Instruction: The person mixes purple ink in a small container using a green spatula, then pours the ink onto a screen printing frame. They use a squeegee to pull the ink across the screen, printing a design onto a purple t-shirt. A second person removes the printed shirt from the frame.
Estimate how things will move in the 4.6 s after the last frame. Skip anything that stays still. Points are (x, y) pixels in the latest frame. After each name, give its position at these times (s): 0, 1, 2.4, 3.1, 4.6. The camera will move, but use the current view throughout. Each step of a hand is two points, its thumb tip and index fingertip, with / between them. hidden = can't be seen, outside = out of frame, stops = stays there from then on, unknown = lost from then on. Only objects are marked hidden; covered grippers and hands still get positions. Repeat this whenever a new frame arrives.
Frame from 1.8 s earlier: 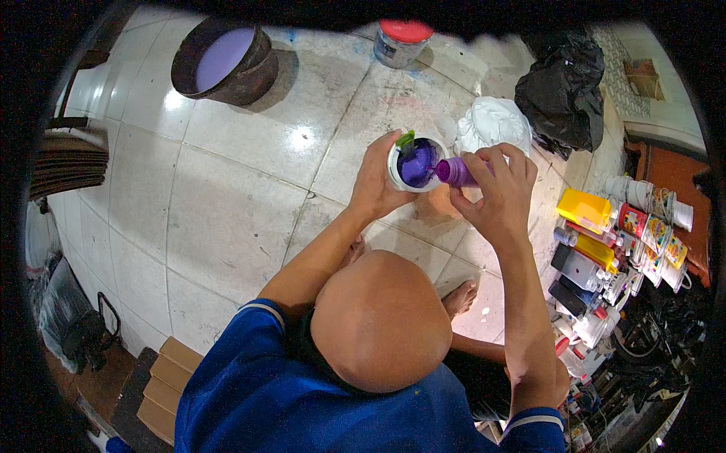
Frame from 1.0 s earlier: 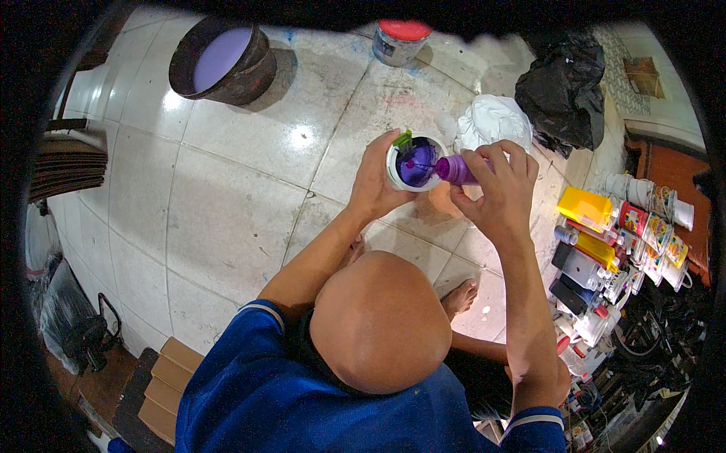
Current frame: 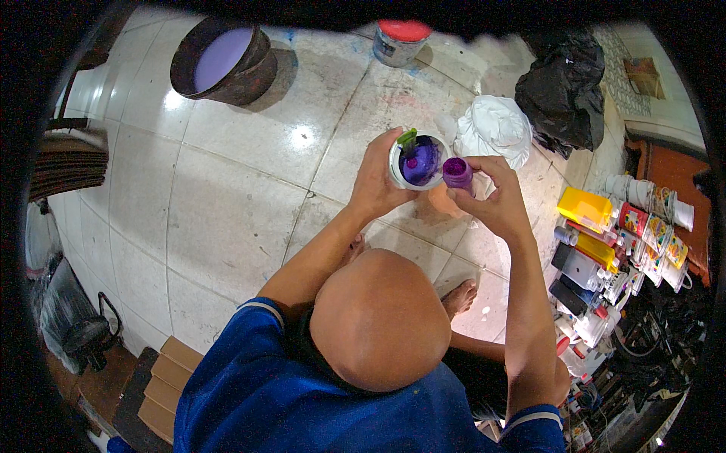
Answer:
small white ink container: (419, 161) (401, 155) (399, 169) stops
green spatula: (408, 143) (386, 137) (420, 169) (409, 162) (418, 163)
small purple pigment bottle: (457, 174) (466, 192) hidden hidden (453, 196)
left hand: (425, 192)/(401, 131) (411, 183)/(381, 127) (406, 197)/(384, 139) stops
right hand: (452, 195)/(459, 165) (459, 204)/(470, 180) (421, 174)/(433, 170) (415, 173)/(427, 168) (421, 176)/(429, 171)

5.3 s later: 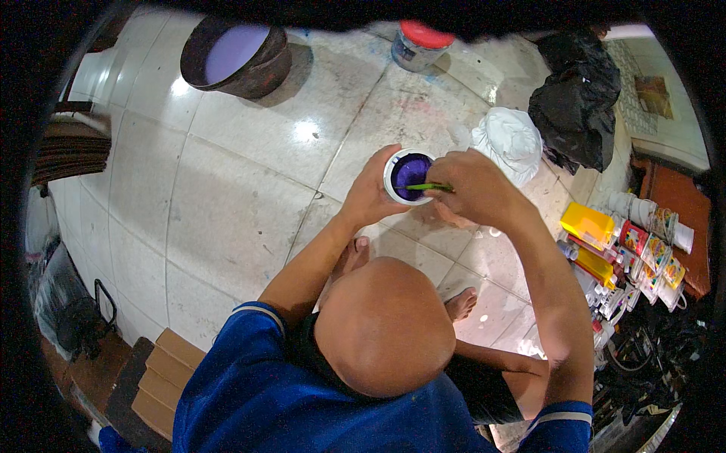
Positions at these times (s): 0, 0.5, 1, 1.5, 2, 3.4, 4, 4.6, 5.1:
green spatula: (422, 187) (420, 185) (426, 174) (435, 181) (435, 191) (438, 189) (437, 194) (435, 179) (420, 192)
right hand: (431, 191)/(438, 183) (433, 191)/(438, 186) (438, 192)/(442, 184) (440, 205)/(447, 193) (442, 210)/(447, 199) (442, 210)/(446, 200) (439, 217)/(441, 207) (440, 197)/(443, 190) (434, 199)/(437, 193)

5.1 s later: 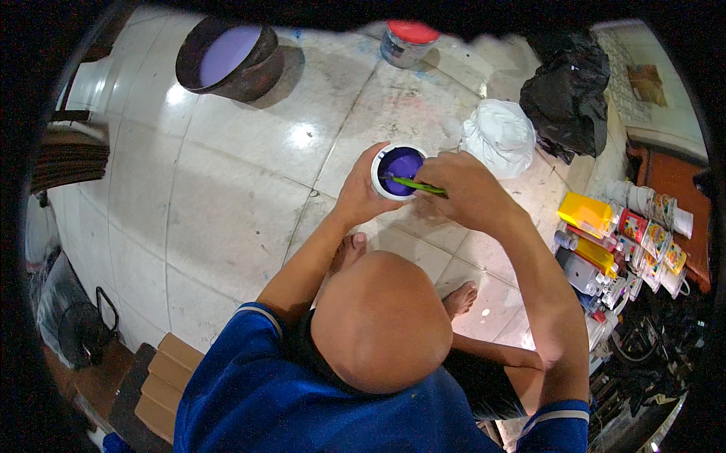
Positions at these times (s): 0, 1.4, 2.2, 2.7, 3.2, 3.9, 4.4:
small white ink container: (400, 171) (402, 169) (411, 144) (416, 147) (423, 151) (428, 170) (425, 174)
green spatula: (413, 183) (435, 164) (465, 176) (488, 178) (510, 180) (458, 191) (445, 192)
left hand: (407, 203)/(388, 145) (399, 191)/(389, 139) (404, 170)/(399, 111) (417, 177)/(403, 114) (425, 183)/(405, 118) (428, 201)/(411, 133) (427, 207)/(411, 137)
right hand: (428, 189)/(430, 183) (444, 183)/(445, 170) (506, 192)/(496, 197) (544, 204)/(533, 207) (569, 201)/(559, 207) (466, 205)/(471, 193) (465, 205)/(462, 193)

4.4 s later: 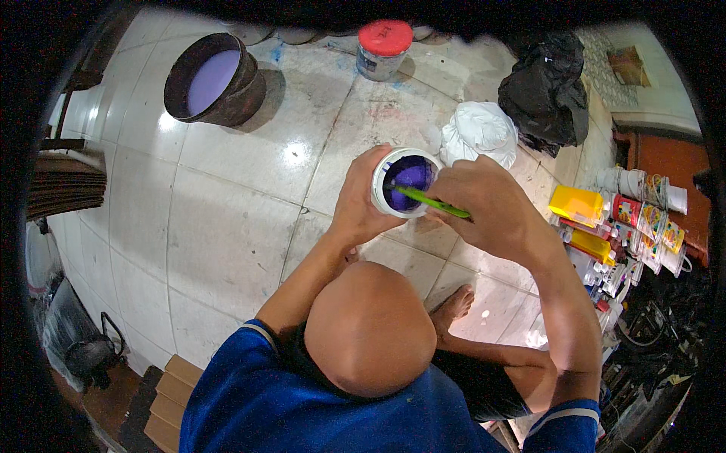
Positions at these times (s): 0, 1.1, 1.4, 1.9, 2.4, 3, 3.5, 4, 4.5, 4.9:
small white ink container: (406, 182) (403, 184) (392, 169) (393, 156) (392, 157) (395, 159) (396, 158) (397, 160) (399, 163) (404, 171)
green spatula: (423, 198) (438, 185) (437, 180) (441, 180) (472, 187) (489, 180) (497, 179) (498, 175) (505, 182) (470, 191)
left hand: (411, 214)/(389, 148) (405, 209)/(388, 151) (387, 192)/(381, 138) (388, 181)/(376, 120) (393, 186)/(371, 124) (399, 192)/(374, 129) (401, 192)/(373, 129) (407, 197)/(375, 127) (407, 198)/(375, 131) (410, 205)/(381, 134)
right hand: (444, 209)/(440, 197) (449, 208)/(449, 195) (445, 192)/(442, 193) (480, 191)/(470, 201) (530, 204)/(518, 211) (553, 198)/(543, 204) (563, 194)/(554, 201) (567, 190)/(559, 201) (568, 198)/(559, 201) (488, 210)/(494, 204)

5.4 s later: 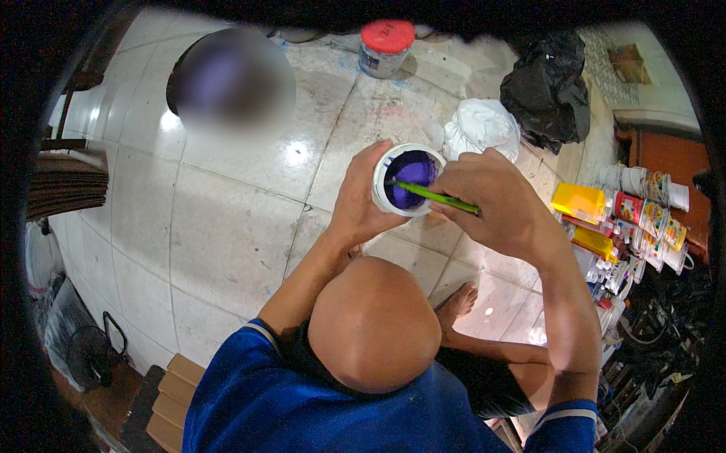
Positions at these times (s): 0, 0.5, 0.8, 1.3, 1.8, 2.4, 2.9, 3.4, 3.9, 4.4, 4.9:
small white ink container: (408, 179) (408, 179) (409, 178) (399, 169) (400, 158) (398, 157) (404, 159) stops
green spatula: (430, 195) (439, 176) (441, 179) (443, 172) (440, 183) (474, 185) (487, 186) (490, 182) stops
left hand: (414, 213)/(389, 142) (411, 208)/(390, 144) (413, 206)/(392, 144) (396, 193)/(385, 136) (394, 184)/(382, 124) (398, 184)/(377, 123) (407, 191)/(384, 127) stops
right hand: (441, 206)/(447, 197) (448, 196)/(453, 185) (451, 197)/(455, 188) (449, 188)/(451, 185) (470, 189)/(460, 196) (530, 202)/(523, 207) (551, 201)/(543, 209) (556, 196)/(548, 206) (556, 194)/(549, 201) stops

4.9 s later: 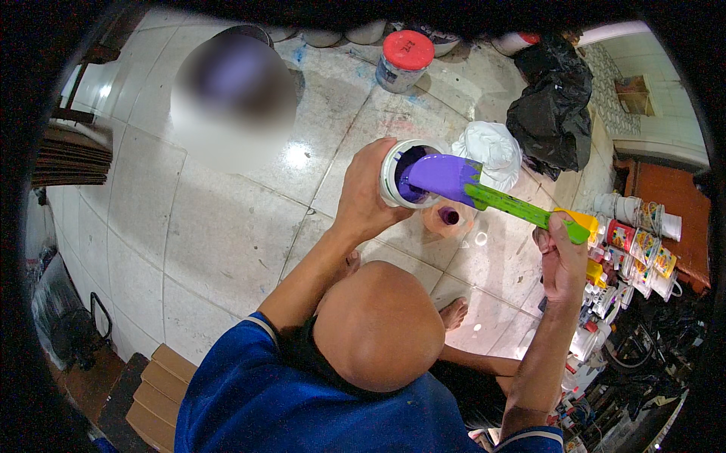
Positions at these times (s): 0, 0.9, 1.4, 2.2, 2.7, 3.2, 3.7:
small white ink container: (413, 173) (411, 183) (405, 189) (388, 188) (397, 197) (407, 204) (404, 193)
green spatula: (495, 199) (487, 205) (434, 190) (423, 179) (431, 185) (452, 186) (440, 198)
left hand: (412, 207)/(396, 142) (414, 215)/(391, 148) (412, 221)/(390, 152) (401, 220)/(378, 154) (408, 229)/(389, 159) (411, 229)/(395, 163) (404, 214)/(390, 156)
right hand: (556, 215)/(548, 223) (521, 216)/(518, 219) (441, 212)/(450, 203) (423, 194)/(431, 187) (435, 196)/(443, 186) (452, 200)/(464, 193) (445, 203)/(455, 209)

